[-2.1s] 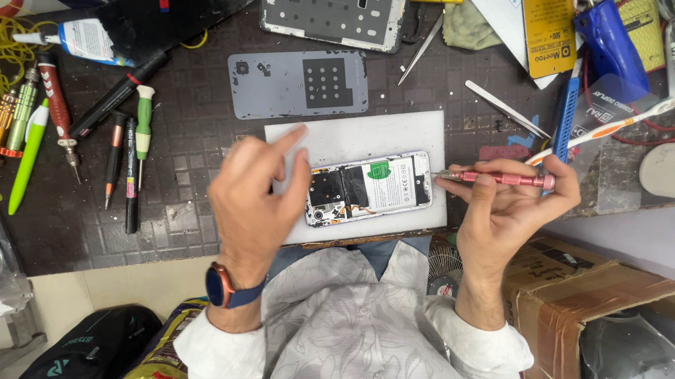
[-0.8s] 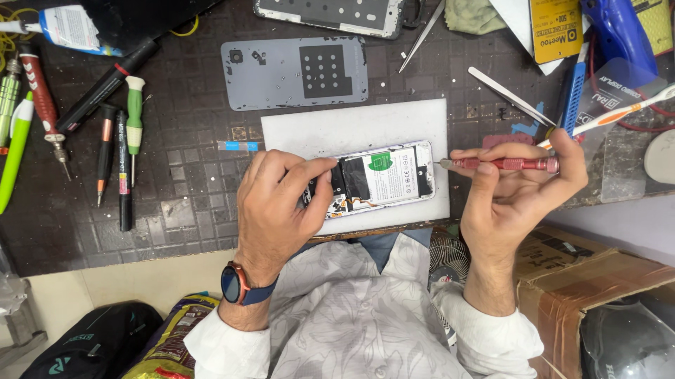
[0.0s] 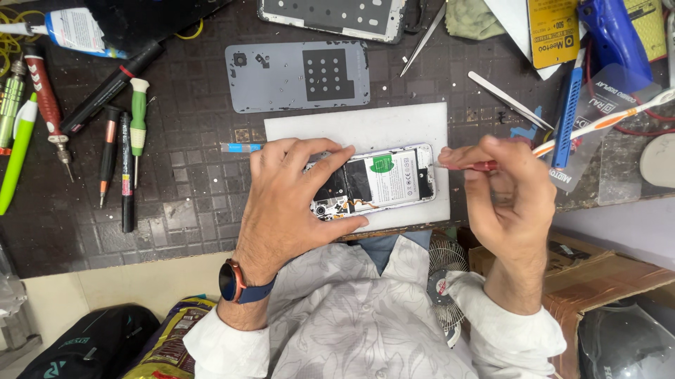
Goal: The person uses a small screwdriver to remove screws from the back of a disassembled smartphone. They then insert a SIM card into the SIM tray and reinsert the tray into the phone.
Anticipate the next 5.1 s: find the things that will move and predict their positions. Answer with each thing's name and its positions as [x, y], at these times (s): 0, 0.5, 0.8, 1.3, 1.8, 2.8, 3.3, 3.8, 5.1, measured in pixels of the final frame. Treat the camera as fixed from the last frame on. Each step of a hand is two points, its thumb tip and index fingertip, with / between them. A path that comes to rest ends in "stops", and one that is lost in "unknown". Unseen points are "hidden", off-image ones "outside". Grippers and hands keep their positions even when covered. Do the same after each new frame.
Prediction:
pink precision screwdriver: [480, 165] [480, 163] [461, 165] [467, 163] [491, 182] [493, 188] [498, 199] [495, 193] [485, 196]
left hand: [362, 223]/[349, 152] [362, 222]/[348, 154] [361, 221]/[347, 151] [362, 221]/[348, 151] [363, 225]/[345, 151] [354, 164]/[351, 163] [274, 86]/[268, 75] [287, 87]/[268, 77] [429, 214]/[426, 207]
right hand: [468, 168]/[488, 137] [487, 168]/[476, 137] [466, 165]/[481, 156] [474, 160]/[485, 148] [503, 182]/[523, 173] [517, 187]/[514, 186] [484, 194]/[543, 184] [480, 192]/[532, 174] [491, 192]/[527, 166]

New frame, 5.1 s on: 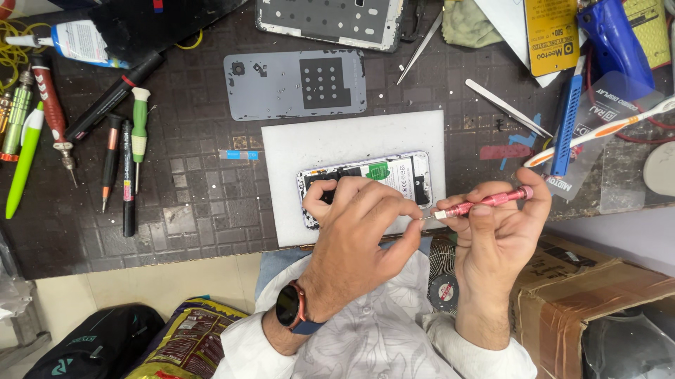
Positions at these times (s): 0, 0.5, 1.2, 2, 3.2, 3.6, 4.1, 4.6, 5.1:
purple smartphone without back cover: [367, 177] [367, 177] [367, 177] [374, 211] [371, 234] [348, 244] [359, 296] [423, 332] [344, 216]
pink precision screwdriver: [478, 205] [486, 179] [462, 123] [445, 122] stops
left hand: [420, 224]/[416, 217] [266, 92]/[258, 94] [347, 227]/[311, 161] [356, 231]/[341, 199] [348, 236]/[306, 197] [303, 218]/[295, 186] [327, 210]/[333, 197] [346, 213]/[380, 213] [344, 206]/[349, 178]
right hand: [483, 202]/[521, 174] [512, 181]/[521, 184] [482, 175]/[502, 149] [471, 176]/[482, 165] [434, 238]/[447, 212] [417, 281]/[421, 252] [397, 338]/[406, 319] [444, 326]/[441, 305] [387, 232]/[385, 207]

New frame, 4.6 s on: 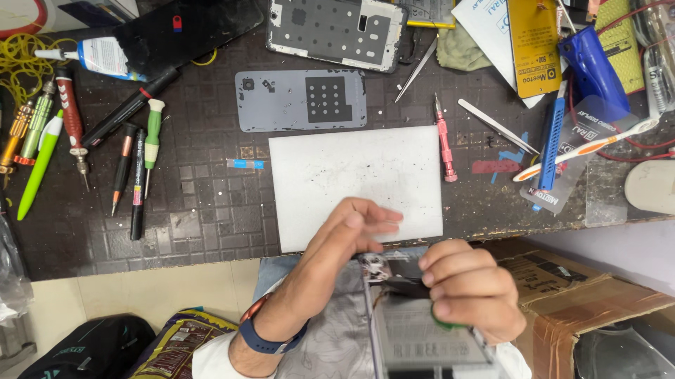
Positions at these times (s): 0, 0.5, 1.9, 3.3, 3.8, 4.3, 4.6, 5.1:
purple smartphone without back cover: [422, 321] [350, 216] [297, 290] [286, 286] [282, 244] [334, 196] [335, 185] [337, 183]
SIM ejector pin: hidden hidden hidden hidden [344, 161] [404, 200] [423, 221] [388, 234]
left hand: [350, 216]/[381, 218] [349, 209]/[352, 185] [300, 321]/[311, 269] [281, 307]/[297, 264] [256, 233]/[279, 221] [322, 178]/[335, 175] [347, 190]/[337, 170] [356, 192]/[339, 161]
right hand: [442, 322]/[438, 303] [389, 233]/[387, 211] [209, 140]/[167, 123] [179, 116]/[168, 95] [351, 160]/[362, 156] [415, 205]/[412, 194] [413, 222]/[420, 206] [398, 234]/[414, 221]

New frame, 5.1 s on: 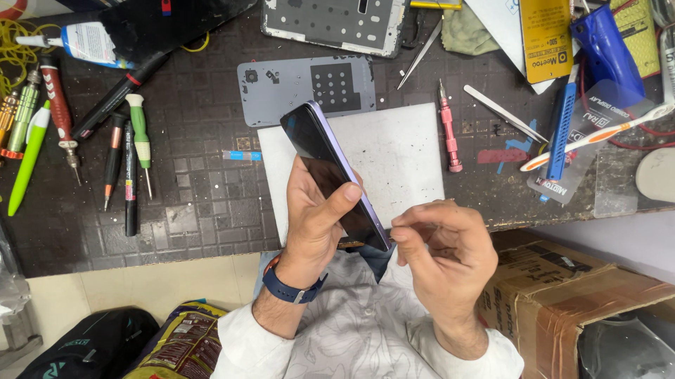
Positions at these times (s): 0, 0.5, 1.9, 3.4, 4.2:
purple smartphone without back cover: [335, 177] [336, 177] [336, 171] [341, 169] [354, 169]
left hand: [356, 186]/[337, 153] [358, 187]/[336, 144] [363, 179]/[337, 139] [369, 175]/[342, 136] [392, 177]/[358, 136]
right hand: [400, 228]/[416, 215] [395, 225]/[410, 221] [391, 218]/[405, 226] [409, 211]/[417, 194] [398, 224]/[397, 218]

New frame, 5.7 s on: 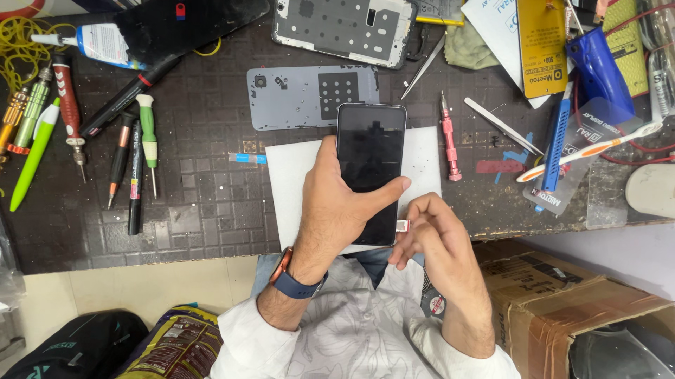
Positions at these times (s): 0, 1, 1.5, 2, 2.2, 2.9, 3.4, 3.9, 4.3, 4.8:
purple smartphone without back cover: [370, 174] [328, 184] [314, 186] [335, 184] stops
SIM tray with SIM card: [401, 225] [385, 120] [325, 74] [332, 76] stops
left hand: [404, 181]/[366, 143] [338, 175]/[338, 145] [313, 179]/[317, 164] [368, 184]/[345, 142] [372, 189]/[348, 146] [378, 191]/[352, 146] [383, 195]/[356, 146] [381, 196]/[353, 143] [379, 199]/[351, 143] [372, 192]/[349, 154]
right hand: [420, 226]/[410, 224] [394, 132]/[404, 123] [332, 91]/[333, 75] [389, 232]/[388, 196] [380, 250]/[378, 216] [379, 246]/[376, 228] [381, 249]/[380, 231] [377, 252]/[379, 231] [374, 245]/[378, 231] [374, 242]/[380, 240]

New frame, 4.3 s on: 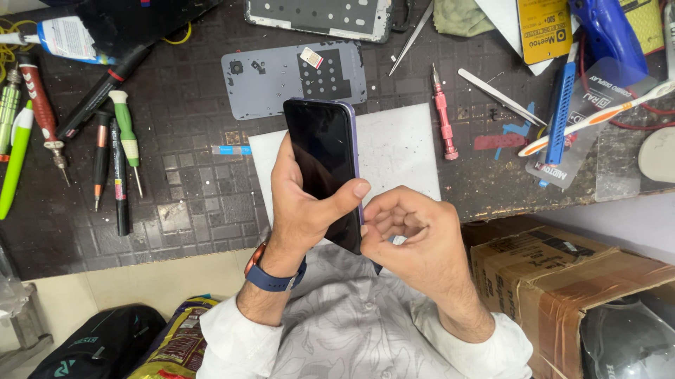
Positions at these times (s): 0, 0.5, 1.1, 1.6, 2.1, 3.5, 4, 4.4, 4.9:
purple smartphone without back cover: [325, 175] [323, 170] [328, 176] [332, 174] [339, 181] [344, 182] [345, 178] [367, 177] [402, 161]
left hand: [363, 184]/[332, 125] [355, 177]/[332, 137] [363, 183]/[339, 138] [363, 184]/[338, 131] [365, 192]/[346, 136] [374, 211]/[350, 137] [379, 209]/[349, 140] [367, 205]/[332, 147] [332, 176]/[303, 126]
right hand: [365, 232]/[367, 218] [364, 230]/[370, 227] [367, 213]/[368, 204] [369, 203]/[373, 173] [373, 189]/[380, 147] [389, 134]/[369, 121] [359, 137]/[348, 128] [376, 174]/[378, 141] [451, 184]/[478, 162]

